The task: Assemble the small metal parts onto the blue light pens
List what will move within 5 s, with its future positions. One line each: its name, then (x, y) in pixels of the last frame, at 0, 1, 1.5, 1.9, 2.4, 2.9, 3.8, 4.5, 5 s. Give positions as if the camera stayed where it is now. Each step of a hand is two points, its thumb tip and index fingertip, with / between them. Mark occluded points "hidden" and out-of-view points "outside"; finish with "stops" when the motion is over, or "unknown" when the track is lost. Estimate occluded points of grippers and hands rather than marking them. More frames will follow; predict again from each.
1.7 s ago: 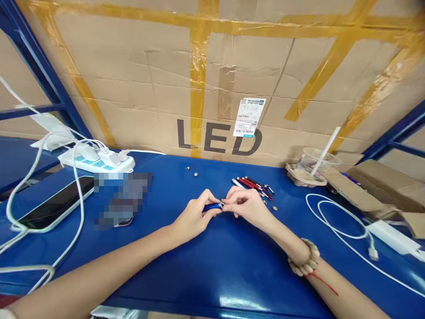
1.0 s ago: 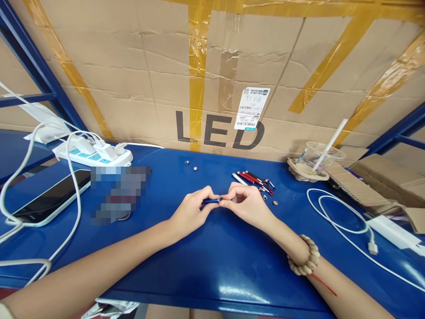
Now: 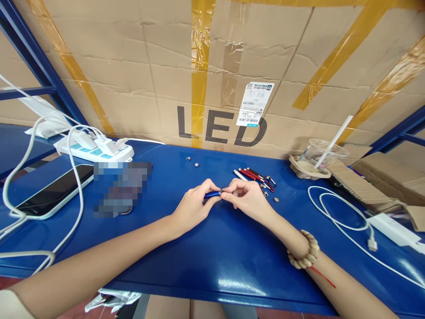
blue light pen barrel: (212, 194) (212, 193) (211, 194) (211, 193) (209, 188) (206, 185) (211, 178) (198, 182) (215, 183)
small silver metal part: (221, 191) (221, 192) (220, 189) (219, 187) (218, 184) (214, 179) hidden hidden hidden
left hand: (221, 195)/(217, 195) (221, 195)/(219, 193) (220, 195)/(218, 192) (220, 194)/(218, 192) (219, 187)/(215, 184) (216, 182)/(217, 183) (212, 179)/(212, 188) (208, 179)/(204, 180) (230, 179)/(220, 186)
right hand: (219, 196)/(227, 197) (219, 196)/(225, 196) (218, 193)/(224, 194) (220, 192)/(224, 194) (222, 188)/(223, 184) (217, 199)/(219, 189) (216, 203)/(215, 201) (232, 184)/(229, 184) (228, 196)/(229, 190)

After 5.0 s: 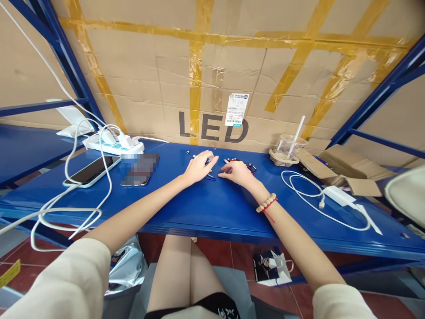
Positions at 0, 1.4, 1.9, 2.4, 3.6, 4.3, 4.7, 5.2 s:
left hand: (217, 157)/(211, 165) (214, 166)/(206, 170) (215, 170)/(207, 172) (213, 171)/(207, 171) (210, 165)/(206, 169) (208, 162)/(203, 164) (211, 163)/(207, 165) (210, 166)/(206, 167)
right hand: (218, 174)/(219, 172) (218, 170)/(218, 171) (211, 166)/(208, 167) (209, 168)/(207, 168) (210, 173)/(207, 173) (213, 171)/(213, 172) (213, 168)/(212, 170) (215, 162)/(213, 162)

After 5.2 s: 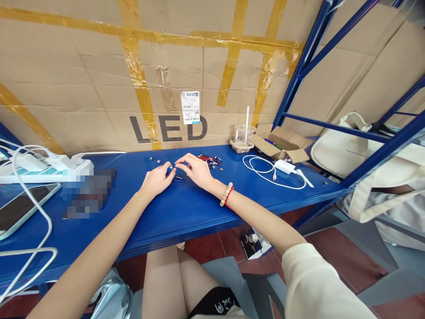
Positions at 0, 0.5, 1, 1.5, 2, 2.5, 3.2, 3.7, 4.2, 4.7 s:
blue light pen barrel: (169, 171) (172, 172) (170, 172) (170, 172) (162, 175) (155, 180) (160, 185) (162, 187) (161, 186) (166, 186)
left hand: (175, 169)/(172, 171) (176, 172)/(176, 173) (173, 173)/(176, 172) (173, 174)/(176, 171) (166, 172)/(166, 174) (160, 178)/(161, 181) (167, 180)/(167, 186) (171, 181)/(169, 191) (171, 181)/(168, 186) (174, 183)/(174, 183)
right hand: (177, 164)/(176, 165) (174, 169)/(175, 170) (172, 174)/(171, 173) (172, 176)/(167, 171) (174, 174)/(173, 170) (183, 175)/(181, 171) (200, 164)/(198, 162) (193, 177)/(192, 173) (190, 182)/(187, 178) (191, 169)/(186, 170)

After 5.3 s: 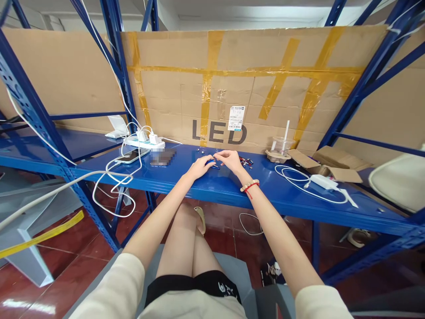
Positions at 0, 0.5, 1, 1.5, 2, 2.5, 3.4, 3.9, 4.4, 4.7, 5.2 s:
right hand: (213, 155)/(214, 155) (214, 157)/(214, 158) (214, 158)/(213, 155) (214, 160)/(214, 159) (213, 161)/(216, 165) (214, 159)/(213, 157) (215, 160)/(214, 158) (215, 161)/(215, 160) (215, 161)/(214, 161) stops

